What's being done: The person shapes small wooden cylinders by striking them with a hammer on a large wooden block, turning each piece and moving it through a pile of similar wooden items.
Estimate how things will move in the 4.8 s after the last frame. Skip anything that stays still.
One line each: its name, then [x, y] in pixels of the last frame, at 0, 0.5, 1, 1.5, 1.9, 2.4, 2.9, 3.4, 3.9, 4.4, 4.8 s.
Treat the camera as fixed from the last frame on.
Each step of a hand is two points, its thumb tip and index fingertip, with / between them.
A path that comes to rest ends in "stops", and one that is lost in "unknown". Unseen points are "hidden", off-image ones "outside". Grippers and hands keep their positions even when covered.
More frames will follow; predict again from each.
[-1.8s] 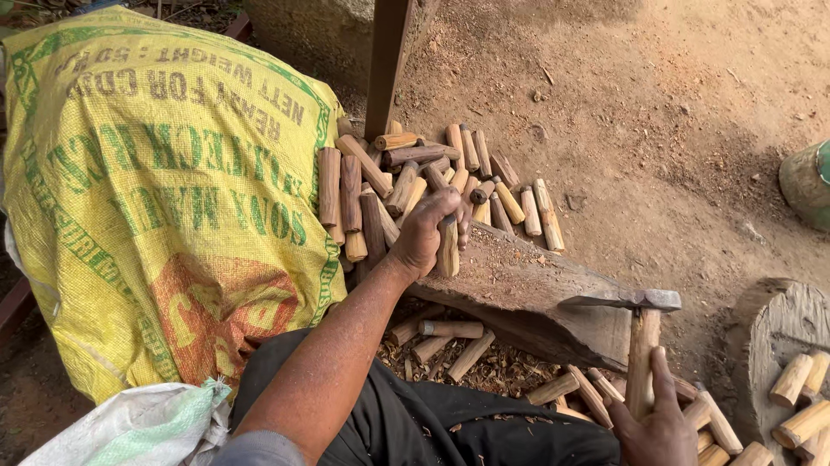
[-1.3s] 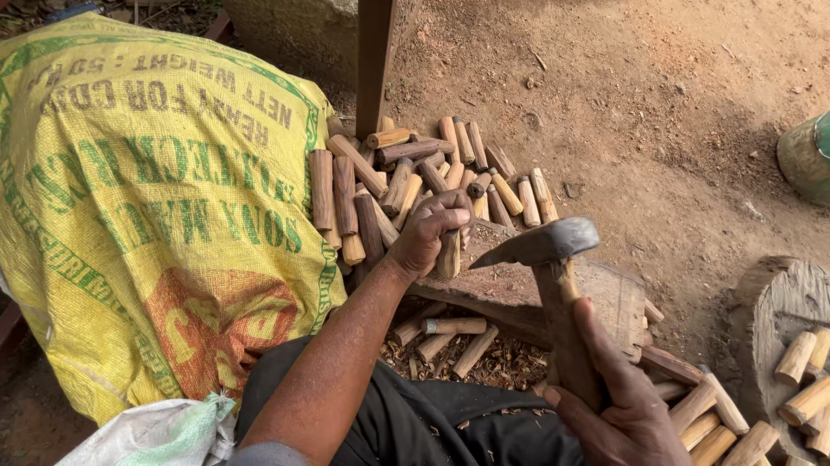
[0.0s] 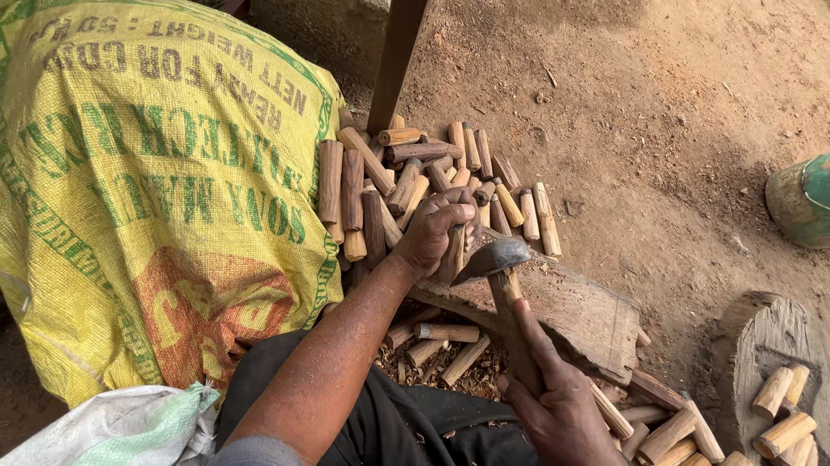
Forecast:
adze hammer with wooden handle: [508, 298] [515, 288] [523, 289] [529, 286] [532, 293] [504, 294] [570, 309] [572, 326] [568, 316] [505, 301] [510, 290]
small wooden cylinder: [453, 251] [453, 248] [452, 252] [452, 249] [449, 249] [449, 242] [439, 238] [438, 231] [444, 241] [441, 252] [442, 248]
left hand: [470, 207]/[468, 219] [480, 218]/[468, 226] [482, 219]/[470, 224] [482, 217]/[464, 218] [479, 212]/[461, 214] [473, 207]/[460, 211] [448, 179]/[450, 185] [432, 163]/[448, 192] [464, 206]/[458, 216] [457, 211]/[451, 225] [457, 215]/[452, 227]
right hand: [499, 376]/[521, 296] [508, 374]/[526, 288] [509, 369]/[535, 292] [517, 369]/[542, 284] [516, 377]/[548, 299] [498, 373]/[527, 297] [563, 346]/[589, 303] [541, 398]/[569, 340] [542, 386]/[580, 346] [507, 395]/[533, 316] [513, 401]/[529, 329]

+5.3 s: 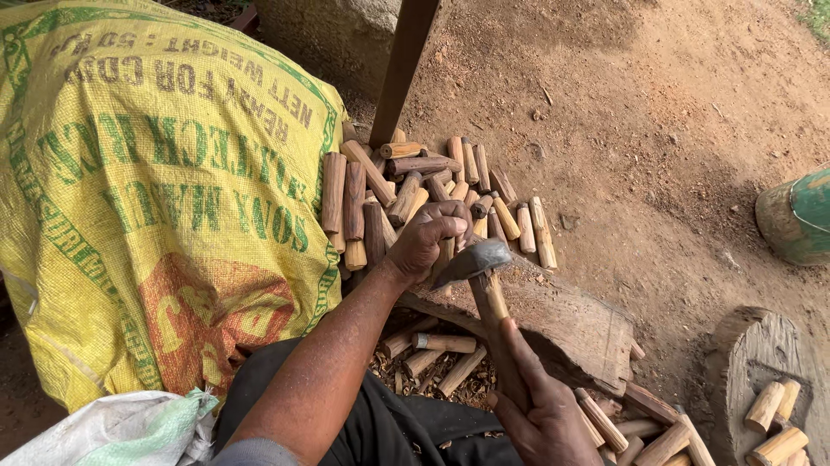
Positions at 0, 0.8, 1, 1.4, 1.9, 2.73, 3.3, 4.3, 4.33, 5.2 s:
adze hammer with wooden handle: [493, 307] [542, 302] [496, 306] [492, 305] [508, 303] [504, 306] [571, 297] [542, 299] [522, 300] [541, 288]
left hand: [462, 226]/[460, 239] [465, 221]/[463, 229] [471, 221]/[465, 229] [467, 224]/[456, 226] [461, 209]/[452, 216] [477, 212]/[463, 226] [457, 202]/[452, 237] [455, 192]/[451, 221] [457, 194]/[453, 222] [467, 205]/[455, 228]
right hand: [488, 399]/[506, 322] [523, 399]/[566, 328] [491, 394]/[511, 322] [490, 390]/[508, 318] [504, 391]/[524, 314] [495, 386]/[516, 315] [550, 396]/[597, 325] [533, 390]/[566, 320] [518, 390]/[544, 317] [527, 385]/[563, 314]

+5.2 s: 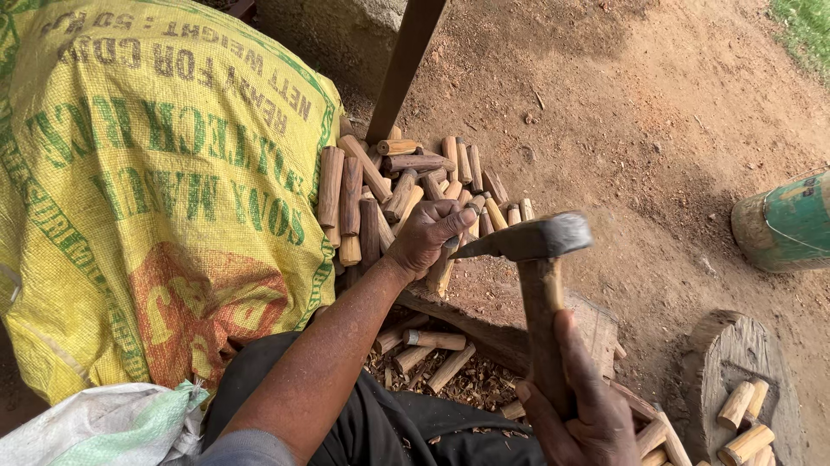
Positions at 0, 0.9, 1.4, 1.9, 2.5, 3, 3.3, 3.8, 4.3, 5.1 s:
adze hammer with wooden handle: [543, 295] [502, 294] [491, 302] [504, 307] [535, 299] [547, 303] [520, 303] [526, 323] [560, 305] [518, 309]
small wooden cylinder: [444, 264] [442, 259] [445, 256] [449, 259] [448, 248] [453, 253] [454, 254] [440, 251] [441, 257] [445, 263]
left hand: [471, 211]/[457, 233] [467, 201]/[456, 226] [465, 198]/[456, 223] [469, 200]/[457, 226] [459, 191]/[456, 220] [477, 201]/[456, 225] [476, 208]/[459, 227] [429, 175]/[444, 206] [461, 200]/[452, 232] [477, 213]/[464, 240]
right hand: [527, 391]/[566, 321] [499, 388]/[521, 316] [493, 389]/[505, 314] [491, 387]/[521, 312] [523, 392]/[556, 322] [528, 393]/[570, 327] [508, 389]/[537, 315] [509, 399]/[540, 336] [538, 402]/[585, 330] [507, 394]/[536, 317]

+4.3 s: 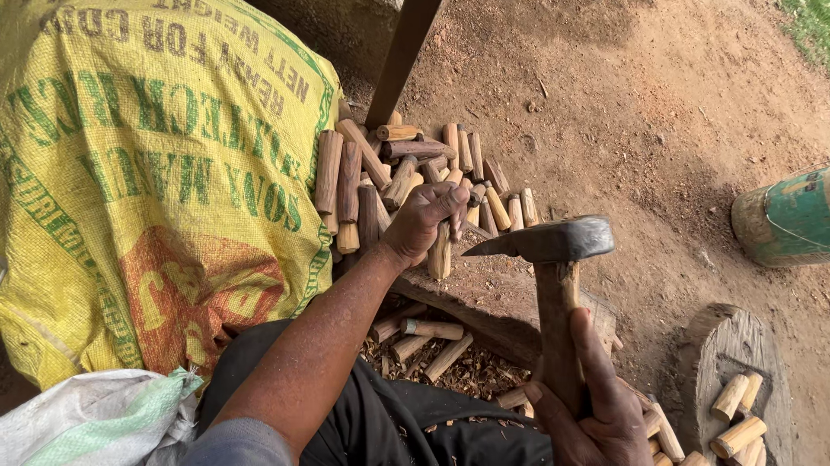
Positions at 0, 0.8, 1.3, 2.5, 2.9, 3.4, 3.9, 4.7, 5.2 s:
adze hammer with wooden handle: [559, 298] [517, 301] [523, 295] [500, 301] [500, 298] [496, 303] [508, 297] [503, 302] [516, 298]
left hand: [461, 190]/[451, 223] [478, 203]/[463, 231] [475, 201]/[462, 235] [476, 200]/[469, 228] [479, 203]/[470, 232] [481, 202]/[478, 225] [472, 190]/[467, 215] [482, 211]/[461, 231] [467, 189]/[455, 215]
right hand: [535, 393]/[584, 323] [503, 386]/[534, 310] [505, 377]/[537, 308] [490, 381]/[512, 304] [493, 381]/[517, 310] [486, 381]/[506, 307] [493, 375]/[524, 304] [491, 381]/[516, 302] [505, 376]/[531, 307]

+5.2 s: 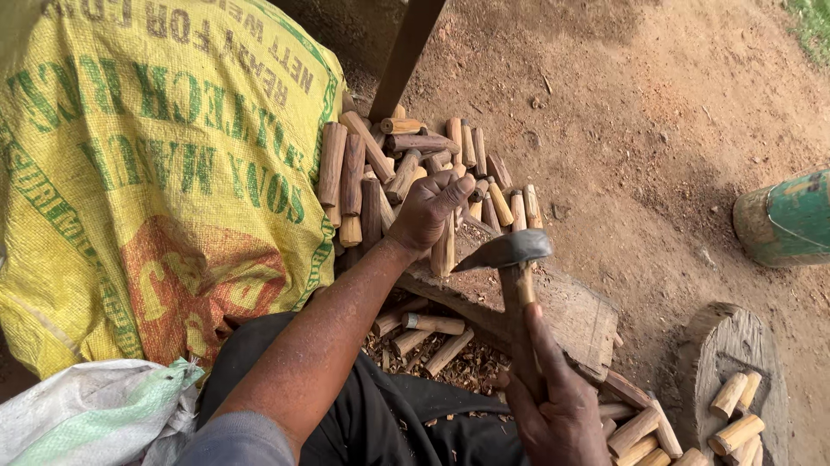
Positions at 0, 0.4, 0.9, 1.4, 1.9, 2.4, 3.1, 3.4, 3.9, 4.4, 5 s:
adze hammer with wooden handle: [519, 296] [548, 311] [563, 318] [596, 317] [597, 293] [577, 290] [570, 303] [546, 287] [568, 281] [504, 308] [690, 342]
small wooden cylinder: [444, 245] [454, 243] [448, 236] [414, 243] [416, 241] [420, 232] [419, 237] [422, 233] [422, 238] [423, 247] [449, 255]
left hand: [470, 186]/[458, 213] [472, 188]/[457, 204] [463, 195]/[447, 191] [434, 185]/[419, 187] [428, 191]/[420, 190] [438, 187]/[426, 184] [433, 185]/[426, 179] [434, 184]/[427, 177] [433, 189]/[429, 180] [439, 188]/[439, 176] [467, 197]/[467, 189]
right hand: [508, 374]/[535, 305] [527, 384]/[564, 316] [535, 390]/[576, 335] [562, 401]/[622, 349] [541, 375]/[595, 302] [544, 380]/[604, 311] [533, 377]/[607, 313] [524, 375]/[574, 302] [531, 376]/[582, 295] [498, 383]/[521, 310] [595, 419]/[688, 372]

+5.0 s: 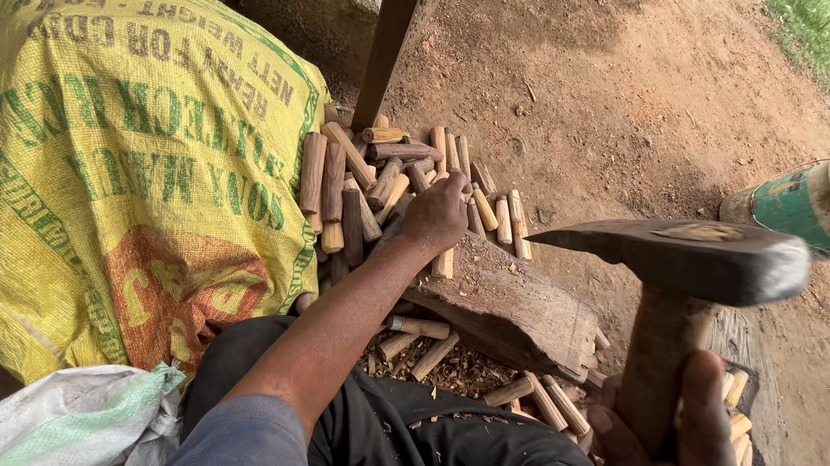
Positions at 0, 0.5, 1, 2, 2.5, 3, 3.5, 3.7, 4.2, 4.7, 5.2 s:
adze hammer with wooden handle: [672, 330] [627, 318] [645, 321] [673, 330] [622, 323] [517, 321] [598, 343] [509, 304] [539, 305] [497, 303] [510, 308]
left hand: [460, 195]/[460, 187] [458, 193]/[460, 187] [459, 195]/[458, 188] [456, 202]/[463, 186] [458, 205]/[464, 189] [477, 198]/[463, 192] [473, 204]/[468, 181] [474, 202]/[470, 184] [476, 204]/[475, 179] [465, 209]/[475, 182] [466, 206]/[461, 183]
right hand: [582, 407]/[669, 358] [576, 407]/[660, 350] [586, 400]/[682, 355] [557, 397]/[642, 346] [536, 383]/[594, 316] [499, 391]/[532, 325] [559, 418]/[630, 366] [499, 381]/[530, 306] [512, 376]/[554, 307] [490, 380]/[517, 309] [495, 380]/[525, 308]

